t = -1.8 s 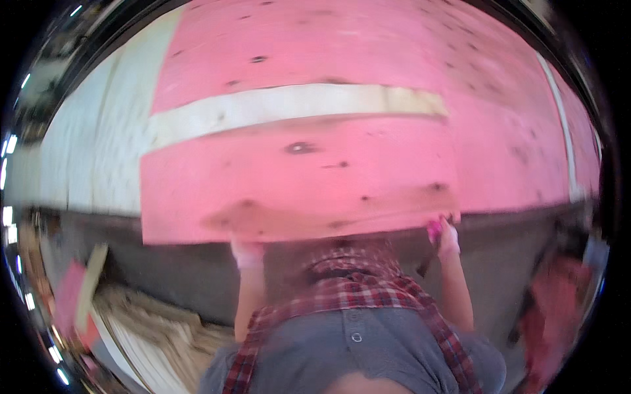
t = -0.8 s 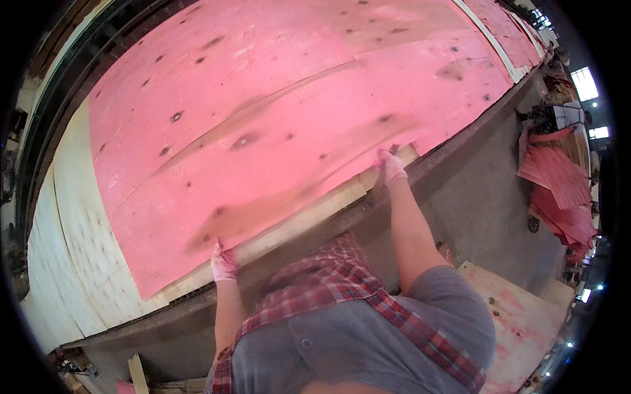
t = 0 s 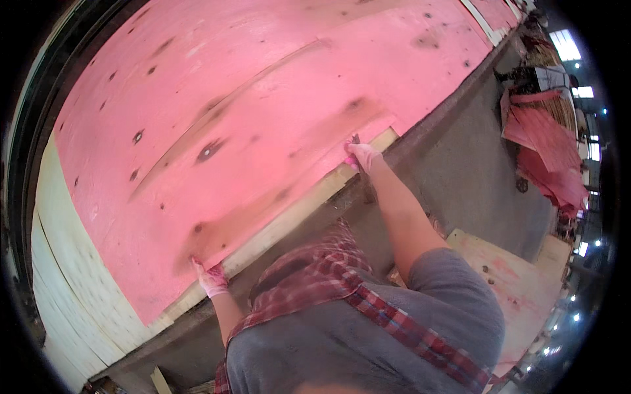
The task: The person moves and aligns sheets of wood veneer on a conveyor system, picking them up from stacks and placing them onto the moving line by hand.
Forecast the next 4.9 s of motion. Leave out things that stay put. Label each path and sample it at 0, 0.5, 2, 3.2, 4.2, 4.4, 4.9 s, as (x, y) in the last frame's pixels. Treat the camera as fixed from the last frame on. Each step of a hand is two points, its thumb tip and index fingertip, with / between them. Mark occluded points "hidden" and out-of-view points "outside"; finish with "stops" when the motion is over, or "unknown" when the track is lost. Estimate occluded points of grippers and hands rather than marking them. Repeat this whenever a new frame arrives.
wide pink veneer sheet: (237, 177) (232, 169) (122, 224) hidden hidden hidden hidden
large yellowish veneer sheet: (161, 381) (161, 381) (161, 381) (161, 381) outside outside outside
dark metal scraper: (362, 172) (367, 166) hidden hidden outside outside outside
left hand: (194, 260)/(196, 250) (195, 252)/(204, 243) (247, 375)/(250, 369) outside outside outside outside
right hand: (346, 144)/(347, 150) (360, 140)/(360, 143) (142, 237)/(149, 232) (122, 363)/(126, 363) outside outside outside

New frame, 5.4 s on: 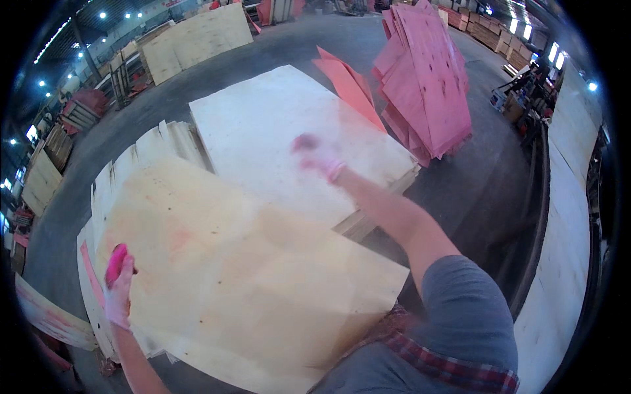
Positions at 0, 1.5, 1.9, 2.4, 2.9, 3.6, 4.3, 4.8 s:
large yellowish veneer sheet: (237, 271) (275, 297) stops
dark metal scraper: hidden (375, 80) (368, 80) (378, 82) (478, 85) (540, 112) (432, 67) (401, 116)
long narrow pink veneer strip: hidden (386, 86) (384, 86) (374, 76) (447, 104) (497, 138) (430, 84) (362, 230)
bunch of salmon-pink veneer strips: (350, 87) (364, 83) (359, 86) (363, 90) (352, 108) (356, 132) (354, 85) (354, 85)
left hand: (129, 260)/(121, 243) (369, 62)/(360, 63) (355, 65)/(353, 68) (349, 70)/(347, 62) (307, 83)/(311, 76) (300, 85)/(300, 80) (447, 117)/(428, 112) (412, 190)/(403, 188)
right hand: (297, 146)/(295, 146) (367, 70)/(363, 70) (357, 68)/(356, 70) (374, 66)/(373, 65) (487, 76)/(483, 77) (548, 103)/(548, 107) (426, 40)/(417, 44) (403, 53)/(378, 58)

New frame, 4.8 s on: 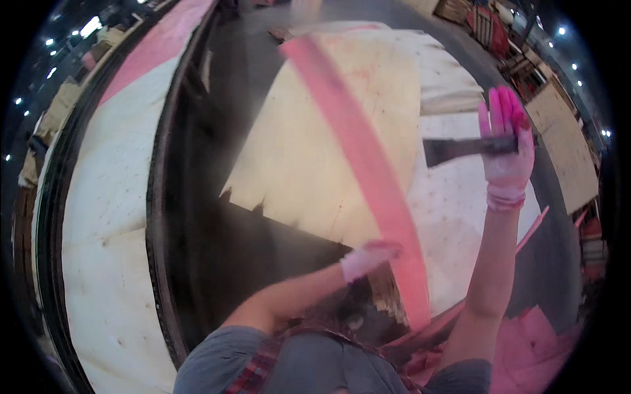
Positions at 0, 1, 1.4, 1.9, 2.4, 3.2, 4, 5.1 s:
large yellowish veneer sheet: (330, 138) (322, 138) (294, 108) (261, 47) (233, 4) (199, 2) (195, 8) (202, 2)
dark metal scraper: (471, 148) (304, 295) hidden hidden hidden (246, 11) outside outside
long narrow pink veneer strip: (370, 172) (266, 164) (245, 106) (222, 3) outside (179, 5) (186, 25) (208, 13)
left hand: (396, 253)/(401, 248) (261, 124)/(261, 130) (244, 94)/(246, 96) (216, 14)/(222, 14) (188, 2)/(190, 2) (175, 4)/(173, 6) (173, 23)/(173, 25) (217, 10)/(220, 10)
right hand: (527, 121)/(508, 98) (338, 283)/(331, 283) (326, 224)/(321, 227) (283, 93)/(283, 98) (266, 46)/(267, 50) (251, 2)/(253, 3) outside outside

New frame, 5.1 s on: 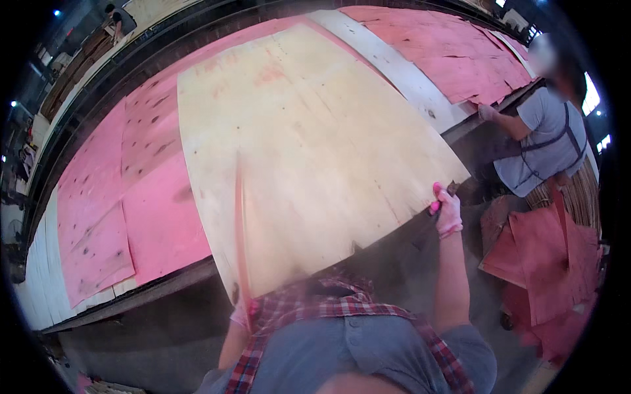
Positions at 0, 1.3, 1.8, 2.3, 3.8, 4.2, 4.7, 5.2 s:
large yellowish veneer sheet: (306, 153) (314, 104) (303, 106) (312, 104) (271, 108) stops
dark metal scraper: (439, 207) (417, 145) (420, 147) (420, 157) (211, 260) (173, 290) (153, 299) (143, 320)
long narrow pink veneer strip: (242, 241) (249, 200) (254, 195) (244, 202) (161, 278) (133, 301) (122, 314) (121, 304)
left hand: (245, 285)/(256, 291) (251, 220)/(257, 227) (253, 216)/(258, 222) (256, 211)/(256, 212) (181, 319)/(193, 308) (118, 323)/(118, 317) (97, 335)/(97, 331) (90, 309)/(93, 307)
right hand: (440, 190)/(437, 186) (410, 143)/(409, 144) (414, 144)/(411, 141) (411, 137)/(411, 144) (191, 229)/(190, 232) (153, 265)/(153, 264) (145, 284)/(147, 284) (138, 298)/(140, 297)

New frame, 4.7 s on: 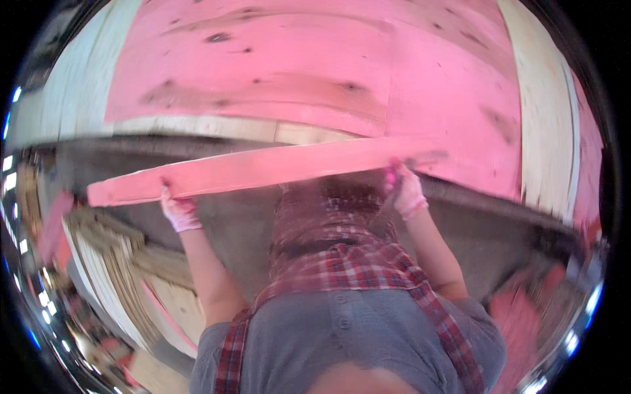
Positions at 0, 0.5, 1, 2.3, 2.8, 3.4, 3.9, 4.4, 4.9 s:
dark metal scraper: (396, 189) (312, 194) (331, 189) (222, 134) (171, 248) (160, 291) (150, 298) (140, 306) (109, 304)
long narrow pink veneer strip: (266, 167) (252, 145) (246, 142) (140, 159) stops
ragged pink veneer strip: (168, 315) (168, 315) (168, 315) (168, 315) (168, 315) (168, 315) (177, 316) (164, 328) (134, 311)
left hand: (165, 185)/(167, 175) (154, 129)/(161, 126) (165, 128)/(173, 135) (162, 123)/(179, 117) (161, 285)/(170, 275) (173, 299)/(183, 295) (174, 315)/(177, 306) (163, 325)/(170, 322) (121, 302)/(123, 296)
right hand: (396, 162)/(391, 162) (329, 159)/(328, 158) (335, 153)/(335, 153) (207, 113)/(212, 104) (142, 181)/(146, 175) (160, 293)/(156, 290) (157, 299)/(159, 295) (141, 309)/(140, 304) (108, 303)/(107, 304)

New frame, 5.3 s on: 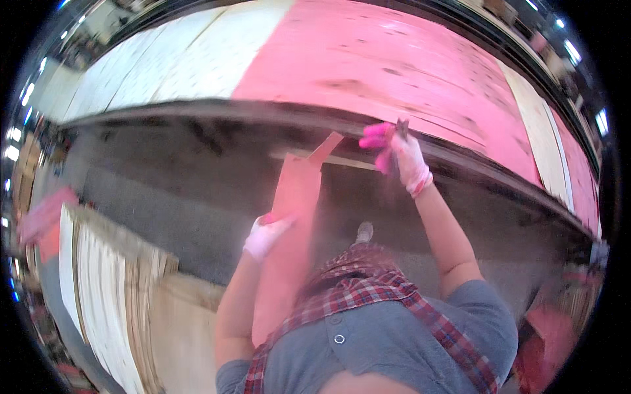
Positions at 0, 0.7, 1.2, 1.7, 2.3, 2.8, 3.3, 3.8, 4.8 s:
dark metal scraper: (398, 148) (381, 66) (375, 46) (382, 59) (477, 124) (542, 180) (553, 176) (570, 219) (544, 200)
ragged pink veneer strip: (288, 236) (378, 126) (293, 115) (303, 118) (442, 123) (517, 177) (527, 178) (553, 209) (524, 198)
left hand: (291, 220)/(290, 218) (381, 122)/(379, 123) (297, 90)/(299, 93) (307, 90)/(308, 94) (432, 127)/(431, 131) (518, 179)/(519, 175) (527, 183)/(525, 181) (537, 209)/(534, 209) (533, 196)/(522, 189)
right hand: (389, 127)/(373, 132) (410, 102)/(404, 103) (374, 47)/(376, 47) (384, 45)/(379, 48) (474, 118)/(469, 118) (541, 171)/(539, 174) (551, 168)/(548, 170) (573, 208)/(570, 207) (542, 194)/(541, 199)

